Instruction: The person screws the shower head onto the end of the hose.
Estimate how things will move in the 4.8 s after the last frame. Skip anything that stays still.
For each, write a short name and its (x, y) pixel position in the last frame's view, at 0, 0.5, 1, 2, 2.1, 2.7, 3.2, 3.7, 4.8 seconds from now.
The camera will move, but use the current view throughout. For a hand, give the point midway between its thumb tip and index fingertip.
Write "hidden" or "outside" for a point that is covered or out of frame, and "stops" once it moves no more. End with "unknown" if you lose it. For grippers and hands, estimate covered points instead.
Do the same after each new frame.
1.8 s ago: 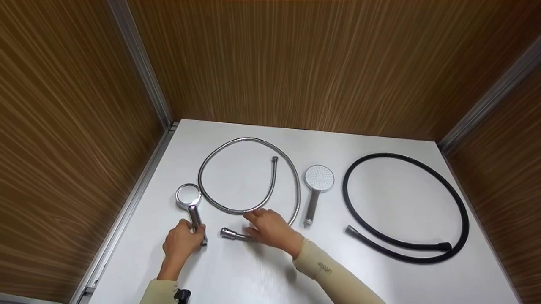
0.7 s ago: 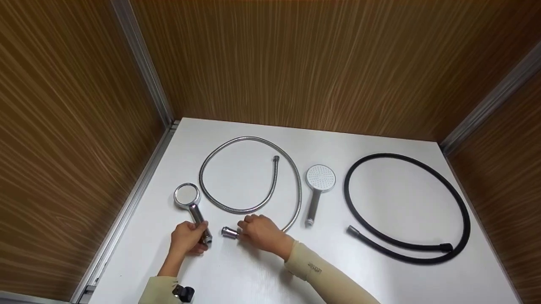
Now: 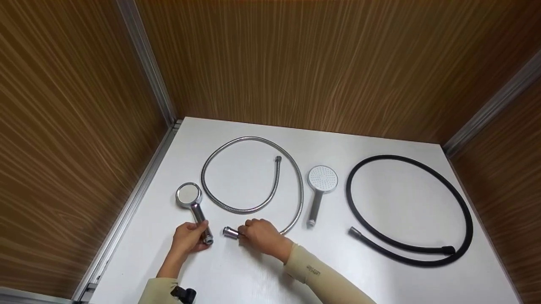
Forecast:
chrome shower head: (195, 208) (199, 205) (196, 201) (189, 203) (184, 203) stops
left hand: (210, 223) (210, 221) (211, 215) (216, 212) (214, 211) (213, 209) stops
right hand: (247, 234) (248, 232) (245, 228) (239, 224) (240, 224) (236, 225) stops

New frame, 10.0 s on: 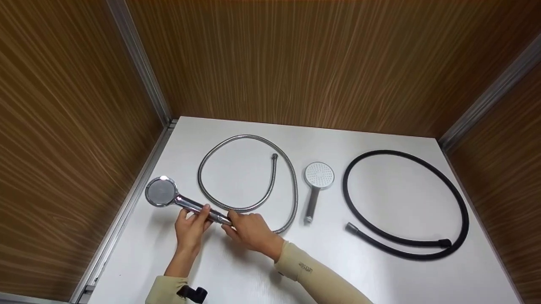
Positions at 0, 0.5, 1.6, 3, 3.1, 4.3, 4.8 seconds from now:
chrome shower head: (178, 199) (178, 200) (180, 201) (181, 203) (182, 204) (188, 213) (189, 213)
left hand: (209, 204) (210, 204) (211, 205) (211, 207) (212, 207) (217, 216) (214, 217)

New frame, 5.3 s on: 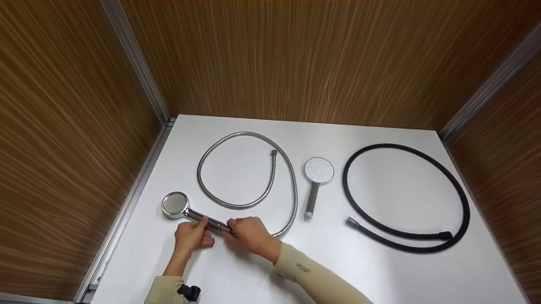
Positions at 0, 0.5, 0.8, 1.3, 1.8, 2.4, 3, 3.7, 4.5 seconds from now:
left hand: (213, 221) (213, 216) (218, 208) (236, 197) (259, 195) (286, 202) (300, 206) (309, 208) (319, 210)
right hand: (236, 230) (238, 227) (249, 213) (276, 200) (297, 196) (316, 199) (331, 201) (346, 206) (353, 215)

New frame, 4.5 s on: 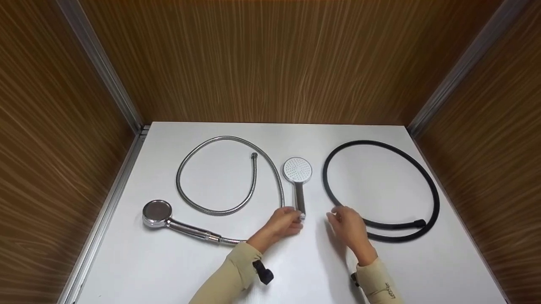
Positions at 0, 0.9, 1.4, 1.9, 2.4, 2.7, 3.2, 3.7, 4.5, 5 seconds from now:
left hand: (302, 209) (313, 211) (314, 207) (318, 205) (322, 209) (323, 209) (323, 205) stops

